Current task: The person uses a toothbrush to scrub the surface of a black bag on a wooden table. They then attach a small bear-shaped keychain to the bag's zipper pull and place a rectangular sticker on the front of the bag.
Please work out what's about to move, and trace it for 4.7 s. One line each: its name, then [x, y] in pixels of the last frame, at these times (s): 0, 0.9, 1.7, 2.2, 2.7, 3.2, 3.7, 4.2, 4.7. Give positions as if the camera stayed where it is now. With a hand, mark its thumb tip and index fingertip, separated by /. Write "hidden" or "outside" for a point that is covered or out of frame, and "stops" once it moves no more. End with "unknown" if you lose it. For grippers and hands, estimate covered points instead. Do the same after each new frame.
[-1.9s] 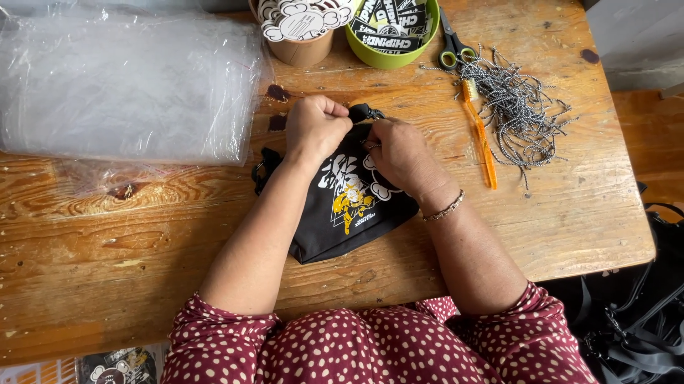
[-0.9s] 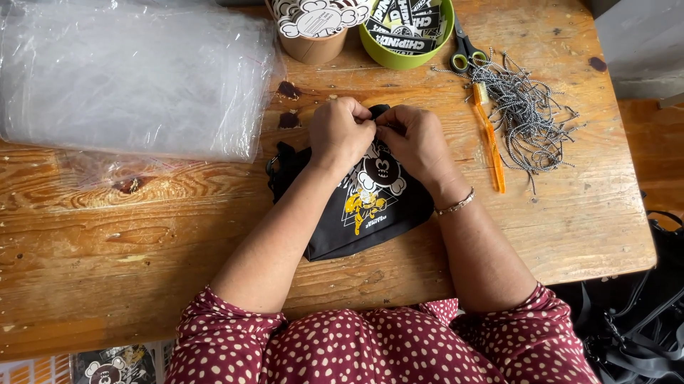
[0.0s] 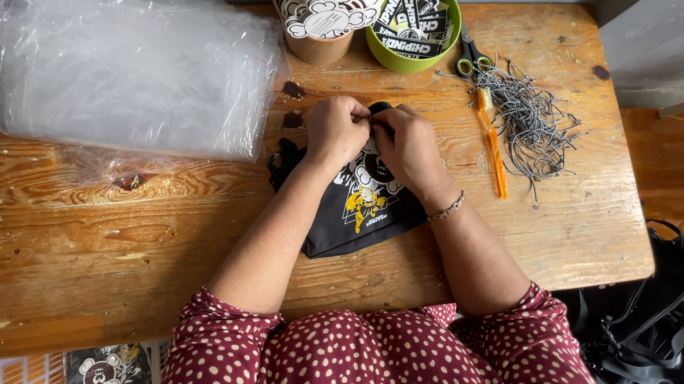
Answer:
right hand: [376, 127]/[372, 120] [390, 122]/[388, 117] [382, 128]/[380, 123] [382, 125]/[382, 122] stops

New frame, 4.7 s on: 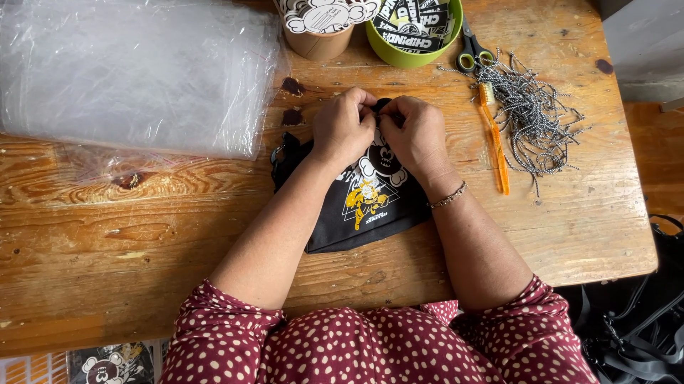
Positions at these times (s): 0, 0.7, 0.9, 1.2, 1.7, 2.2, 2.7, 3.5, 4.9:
right hand: [385, 117]/[381, 114] [383, 116]/[382, 113] [381, 115]/[378, 112] [379, 114]/[379, 111] [377, 114]/[381, 113] [375, 115]/[381, 113] [377, 117]/[378, 116] [380, 117]/[378, 113] [405, 156]/[418, 136]

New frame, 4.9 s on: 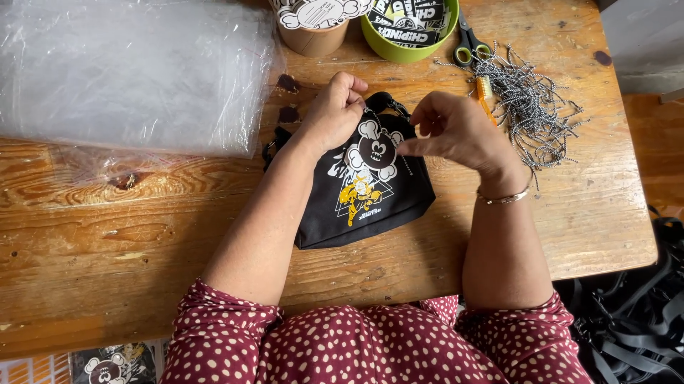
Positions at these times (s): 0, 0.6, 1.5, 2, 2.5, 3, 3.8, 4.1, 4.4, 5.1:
left hand: [359, 105]/[364, 89] [357, 104]/[364, 88] [361, 101]/[367, 86] [359, 98]/[364, 80] [373, 100]/[374, 87] [374, 102]/[375, 85] [382, 117]/[388, 108] [384, 124]/[389, 119] [385, 105]/[387, 105] [382, 98]/[384, 100]
right hand: [401, 152]/[414, 132] [392, 157]/[406, 150] [396, 115]/[382, 113] [380, 105]/[385, 111] [372, 113]/[367, 107] [376, 117]/[368, 111] [384, 100]/[383, 98] [384, 93]/[384, 91] [396, 89]/[399, 78] [378, 110]/[379, 98]

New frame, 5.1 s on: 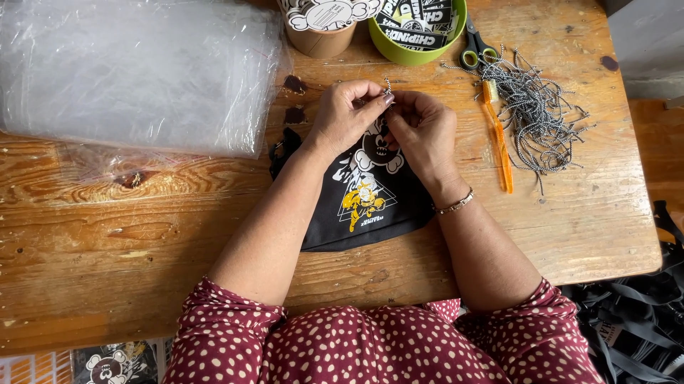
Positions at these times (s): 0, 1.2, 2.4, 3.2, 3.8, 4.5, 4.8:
bear-shaped tag with cord: [381, 147] [383, 147] [384, 151] [386, 150] [395, 151] stops
left hand: [390, 100]/[392, 102] [390, 94]/[388, 101] [397, 103]/[394, 100] [391, 116]/[399, 104] [393, 105]/[395, 102] stops
right hand: [386, 112]/[388, 100] [399, 107]/[397, 106] [395, 107]/[395, 109] [405, 114]/[403, 108] [399, 120]/[398, 112] [395, 109]/[401, 98] [393, 110]/[400, 107]

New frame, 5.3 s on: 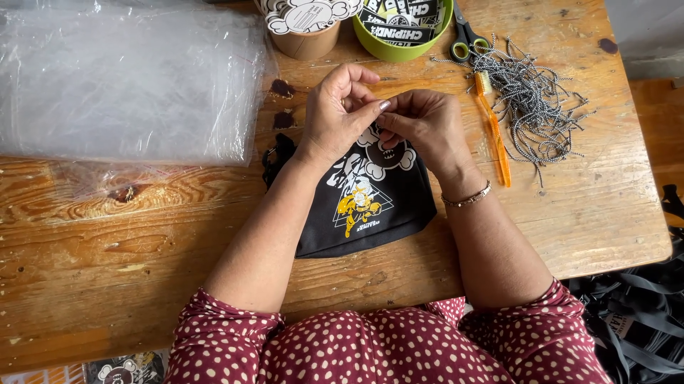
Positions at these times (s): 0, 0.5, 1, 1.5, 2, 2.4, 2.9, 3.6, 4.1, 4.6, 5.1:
left hand: [387, 103]/[377, 84] [384, 102]/[388, 96] [388, 112]/[385, 112] [394, 125]/[387, 123] [389, 124]/[383, 104] [387, 107]/[396, 104] [378, 106]/[380, 106] [375, 95]/[382, 90] [379, 119]/[388, 106] [384, 146]/[385, 106] [395, 143]/[381, 96]
right hand: [375, 114]/[380, 113] [385, 107]/[390, 108] [386, 107]/[393, 107] [389, 113]/[396, 110] [395, 119]/[394, 114] [385, 115]/[383, 119] [382, 110]/[378, 112] [411, 112]/[401, 105] [374, 163]/[403, 125] [395, 174]/[409, 143] [395, 155]/[416, 132]

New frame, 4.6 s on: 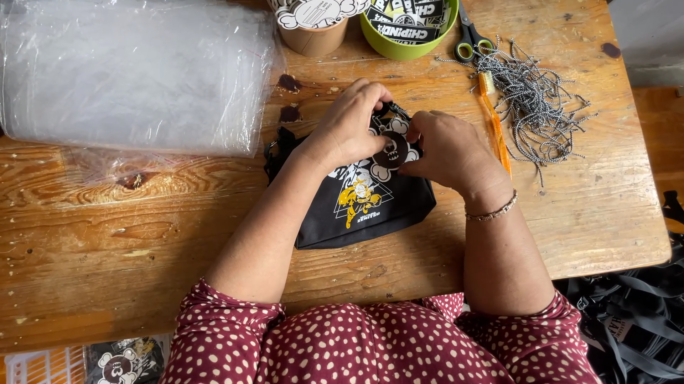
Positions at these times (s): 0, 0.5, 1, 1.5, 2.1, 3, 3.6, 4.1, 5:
black printed bag: [351, 182] [350, 182] [349, 182] [348, 183] [348, 183] [369, 153] [371, 156] [364, 160] [365, 160]
bear-shaped tag with cord: [391, 149] [394, 155] [391, 156] [392, 159] [386, 156] [390, 129] stops
left hand: [387, 142]/[389, 103] [397, 139]/[385, 92] [396, 136]/[381, 139] [390, 141]/[395, 120] [369, 163]/[362, 123] [318, 150]/[304, 103] [320, 146]/[309, 107] [345, 151]/[314, 107] [382, 78]/[378, 93]
right hand: [397, 170]/[411, 140] [397, 151]/[419, 130] [408, 135]/[406, 122] [412, 130]/[414, 124] [395, 125]/[398, 118] [298, 196]/[308, 137] [290, 217]/[322, 153] [377, 217]/[395, 177] [436, 55]/[437, 49]

